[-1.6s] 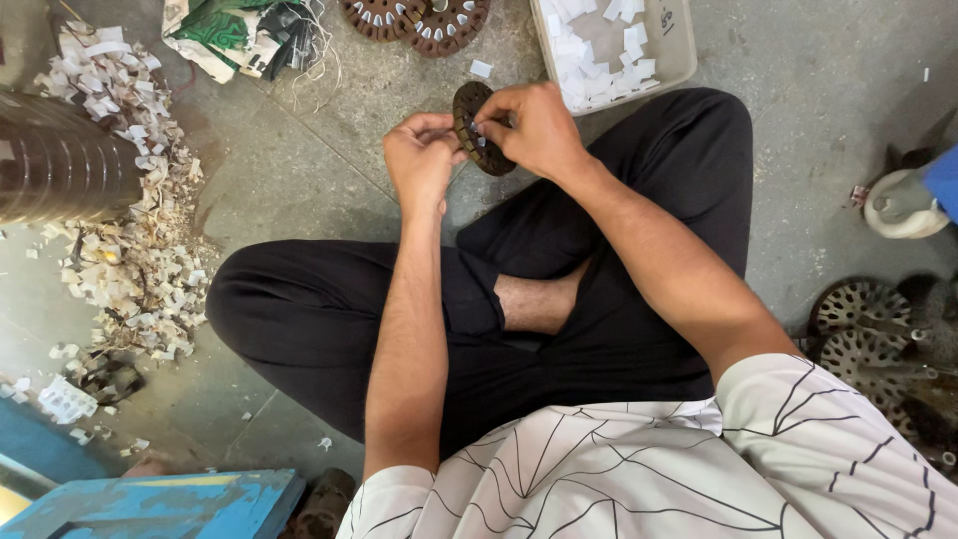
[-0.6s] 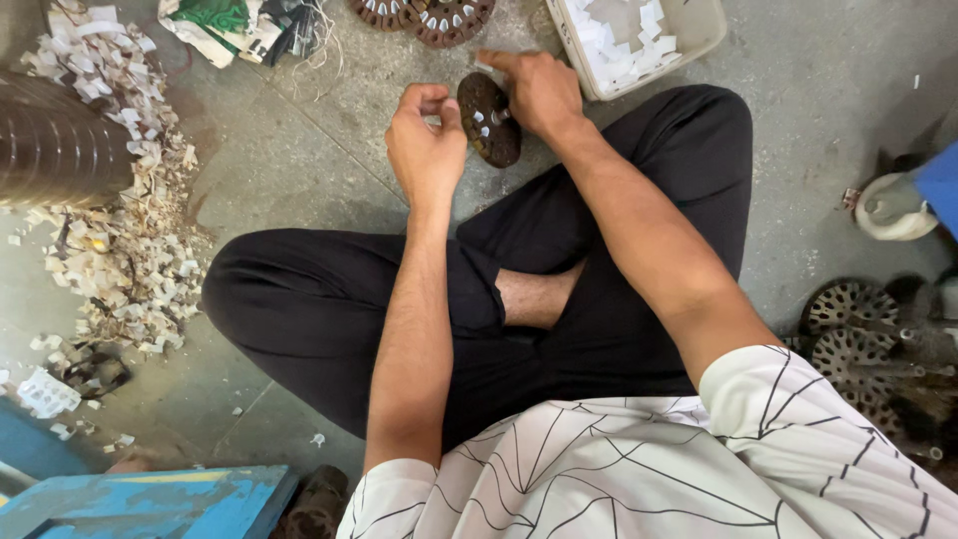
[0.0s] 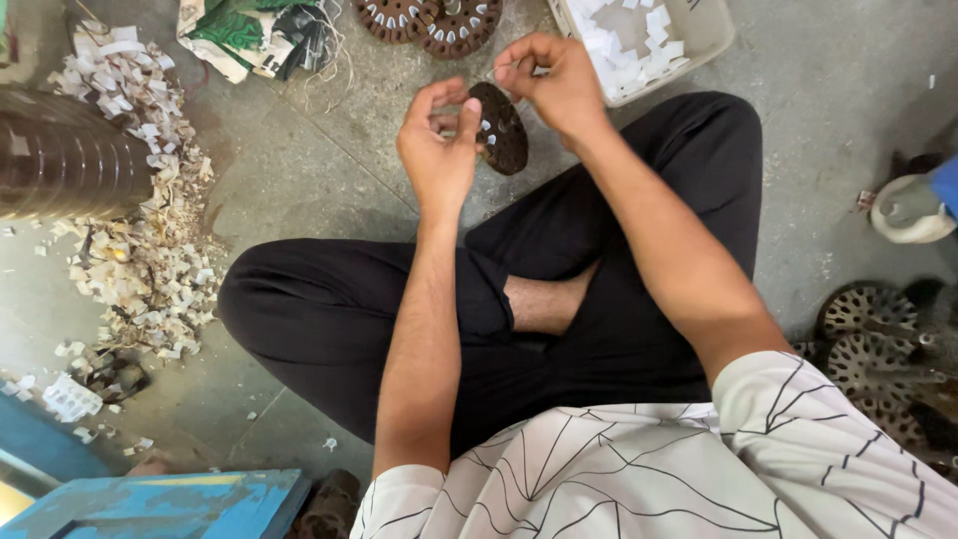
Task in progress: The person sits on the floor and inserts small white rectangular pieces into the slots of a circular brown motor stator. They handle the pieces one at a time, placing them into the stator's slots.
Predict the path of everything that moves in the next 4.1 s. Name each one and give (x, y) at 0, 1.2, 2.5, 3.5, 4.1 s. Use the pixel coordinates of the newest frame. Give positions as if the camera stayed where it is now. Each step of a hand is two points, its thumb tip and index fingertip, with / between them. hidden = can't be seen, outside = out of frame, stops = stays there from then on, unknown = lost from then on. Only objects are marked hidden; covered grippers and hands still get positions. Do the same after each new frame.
round brown motor stator: (497, 129) (505, 128) (493, 134) (502, 139) (509, 146)
small white rectangular piece: (501, 70) (488, 114) hidden (493, 142) hidden
handful of white pieces: hidden (533, 99) hidden hidden (534, 119)
left hand: (472, 104)/(461, 83) (482, 115)/(479, 112) (473, 127)/(467, 105) (484, 133)/(474, 104) (501, 111)/(496, 103)
right hand: (496, 74)/(500, 65) (493, 109)/(491, 95) (493, 129)/(495, 115) (495, 98)/(492, 104) (521, 62)/(498, 93)

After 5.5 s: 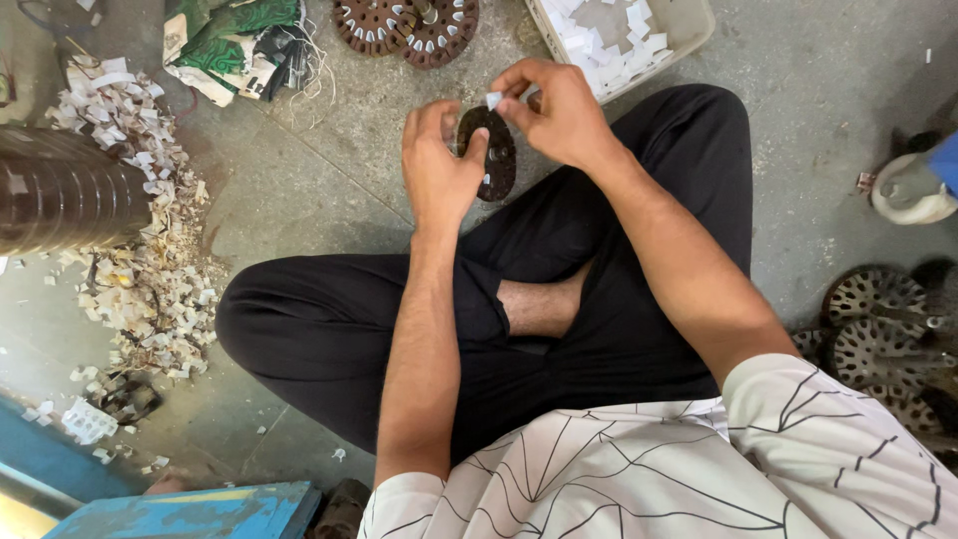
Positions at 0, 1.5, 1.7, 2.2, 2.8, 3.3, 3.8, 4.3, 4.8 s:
round brown motor stator: (486, 153) (489, 135) (490, 133) (487, 135) (487, 124) stops
small white rectangular piece: (493, 99) (483, 127) (483, 126) (481, 131) hidden hidden hidden hidden hidden
small white rectangular piece: hidden hidden hidden hidden (517, 130) (484, 112) (480, 108) (477, 126) (494, 97)
handful of white pieces: (528, 94) hidden hidden hidden (523, 143) (525, 128) (526, 111) (523, 117) (525, 100)
left hand: (478, 131)/(464, 121) (467, 125)/(465, 116) (459, 130)/(464, 114) (462, 143)/(460, 115) (508, 132)/(505, 118) (476, 109)/(470, 99) (474, 111)/(473, 105) (473, 128)/(470, 130) (472, 121)/(435, 92)
right hand: (500, 105)/(496, 89) (493, 132)/(494, 115) (493, 130)/(495, 122) (487, 128)/(491, 123) (523, 60)/(481, 106) (494, 106)/(494, 107) (486, 107)/(488, 105) (486, 127)/(486, 113) (503, 103)/(501, 87)

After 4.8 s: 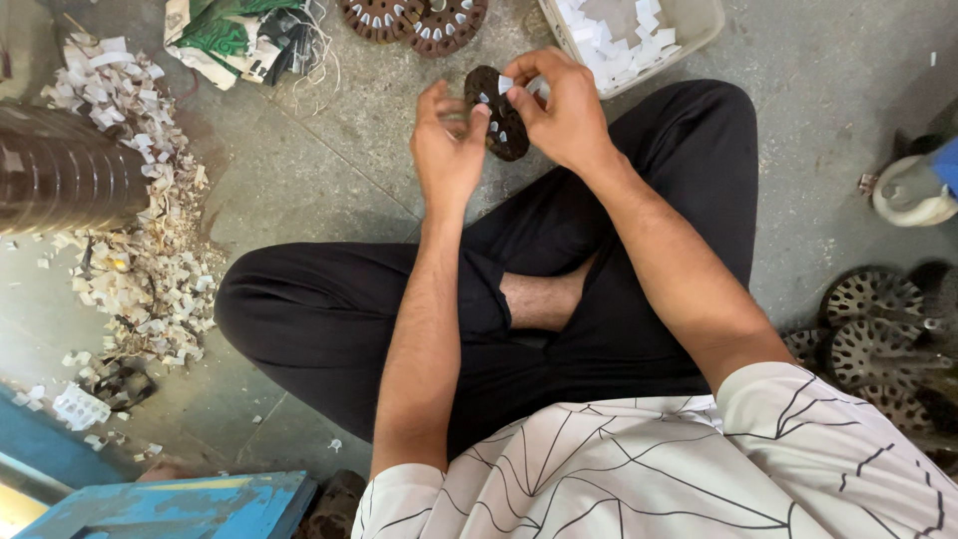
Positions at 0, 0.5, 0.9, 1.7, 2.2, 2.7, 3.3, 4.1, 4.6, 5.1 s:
small white rectangular piece: (504, 85) (492, 107) (489, 110) (492, 111) (491, 115) (490, 117) hidden hidden hidden hidden
small white rectangular piece: hidden hidden hidden hidden hidden hidden (524, 125) (486, 91) (489, 93) (492, 98)
handful of white pieces: (536, 90) hidden hidden (533, 106) hidden hidden (530, 131) hidden hidden hidden
left hand: (481, 110)/(443, 78) (491, 136)/(466, 109) (470, 110)/(466, 107) (465, 121)/(467, 97) (469, 124)/(466, 101) (466, 121)/(462, 99) (515, 123)/(509, 114) (485, 99)/(481, 92) (487, 103)/(485, 92) (488, 103)/(486, 98)
right hand: (513, 92)/(512, 75) (501, 107)/(498, 95) (499, 103)/(494, 94) (504, 113)/(505, 100) (499, 117)/(498, 108) (500, 122)/(496, 111) (535, 51)/(490, 77) (496, 96)/(498, 91) (498, 96)/(500, 88) (504, 99)/(505, 94)

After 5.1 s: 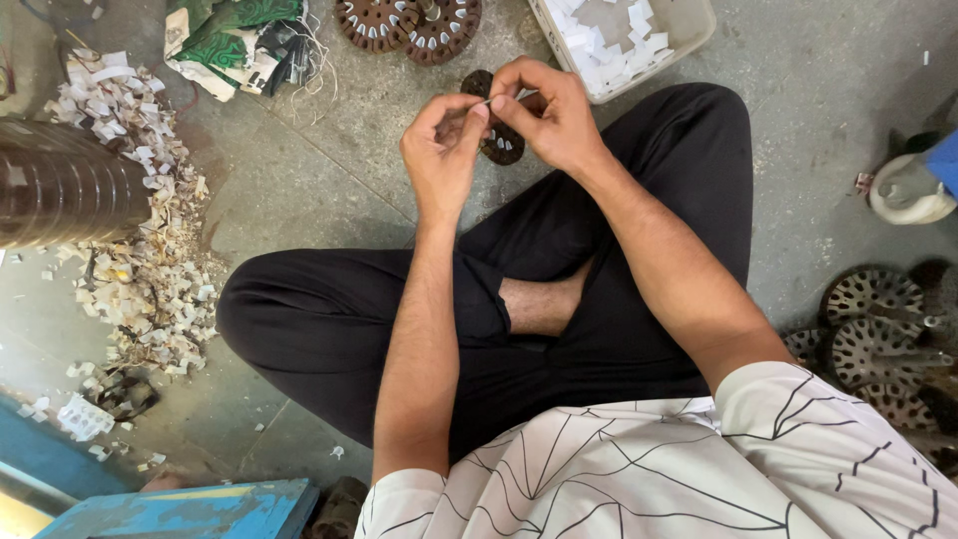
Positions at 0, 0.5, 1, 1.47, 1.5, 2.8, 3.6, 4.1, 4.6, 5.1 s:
small white rectangular piece: (486, 102) (484, 119) (493, 99) (485, 112) (486, 112) (483, 121) hidden hidden hidden hidden
small white rectangular piece: hidden hidden hidden hidden hidden hidden hidden hidden (530, 138) (471, 127)
handful of white pieces: hidden hidden (523, 99) hidden hidden hidden hidden hidden (532, 142) hidden
left hand: (482, 107)/(480, 102) (484, 123)/(476, 125) (486, 124)/(455, 83) (485, 125)/(476, 113) (484, 125)/(474, 113) (469, 134)/(462, 109) (477, 130)/(473, 99) (527, 131)/(522, 121) (522, 130)/(515, 122) (463, 105)/(454, 90)
right hand: (499, 102)/(499, 97) (492, 118)/(485, 101) (505, 105)/(501, 87) (498, 113)/(492, 103) (498, 113)/(491, 104) (494, 124)/(489, 112) (495, 88)/(489, 92) (539, 44)/(488, 81) (529, 49)/(479, 97) (485, 122)/(480, 112)

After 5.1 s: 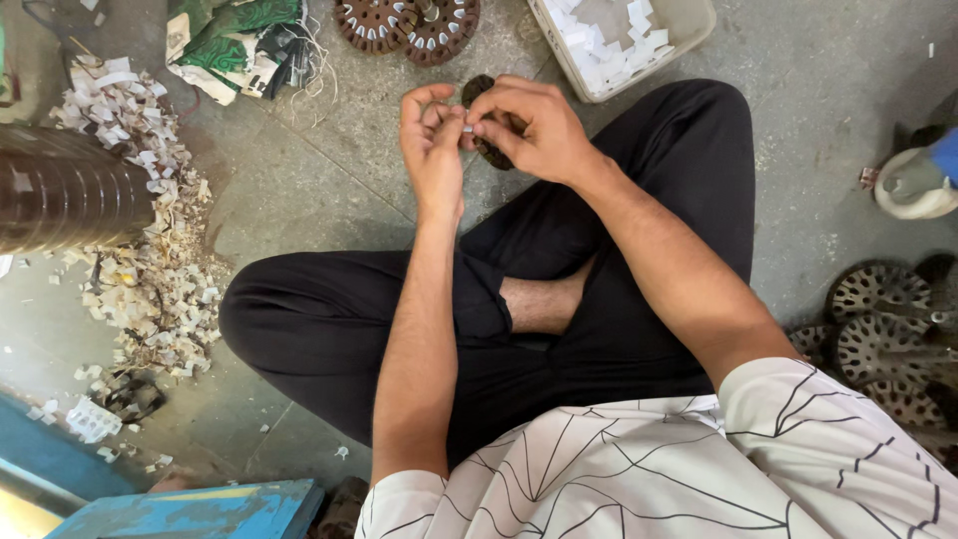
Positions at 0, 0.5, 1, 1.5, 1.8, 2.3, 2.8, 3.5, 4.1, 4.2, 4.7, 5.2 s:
small white rectangular piece: (467, 129) (480, 95) (483, 118) (493, 102) (484, 112) (484, 114) (484, 117) (484, 123) hidden hidden hidden hidden
small white rectangular piece: hidden hidden hidden hidden hidden hidden hidden hidden hidden hidden (469, 125) (484, 99)
left hand: (460, 107)/(450, 92) (478, 102)/(474, 97) (477, 122)/(475, 124) (472, 120)/(457, 92) (473, 117)/(467, 107) (473, 119)/(466, 110) (468, 117)/(465, 106) (465, 134)/(464, 109) (523, 137)/(519, 120) (523, 138)/(515, 127) (463, 111)/(456, 90) (479, 103)/(472, 96)
right hand: (481, 124)/(476, 114) (489, 97)/(493, 89) (490, 117)/(492, 107) (503, 105)/(499, 89) (494, 117)/(491, 104) (493, 125)/(487, 114) (496, 119)/(496, 110) (493, 126)/(491, 116) (527, 54)/(487, 81) (529, 52)/(488, 81) (481, 126)/(479, 115) (493, 104)/(493, 94)

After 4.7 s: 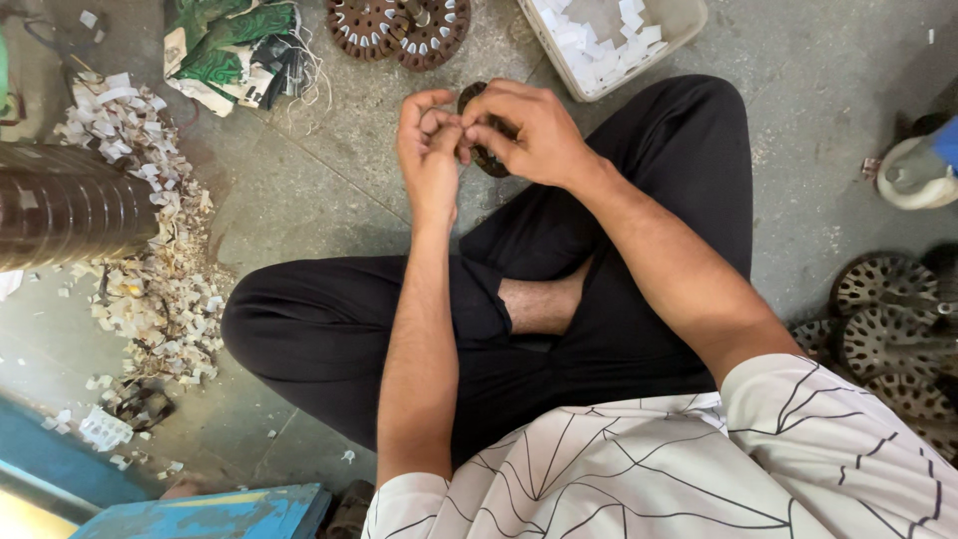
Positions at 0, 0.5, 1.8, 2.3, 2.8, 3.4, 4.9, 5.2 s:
small white rectangular piece: (463, 130) (476, 103) (481, 108) (481, 113) (482, 118) (479, 122) hidden hidden
left hand: (456, 116)/(449, 96) (471, 108)/(464, 101) (471, 125)/(470, 122) (459, 121)/(463, 120) (460, 124)/(459, 112) (462, 140)/(457, 113) (471, 110)/(464, 103) (474, 116)/(471, 111)
right hand: (474, 131)/(471, 119) (485, 109)/(485, 98) (492, 113)/(487, 98) (488, 123)/(484, 114) (493, 120)/(492, 107) (493, 125)/(486, 116) (486, 101)/(488, 92) (486, 107)/(490, 105)

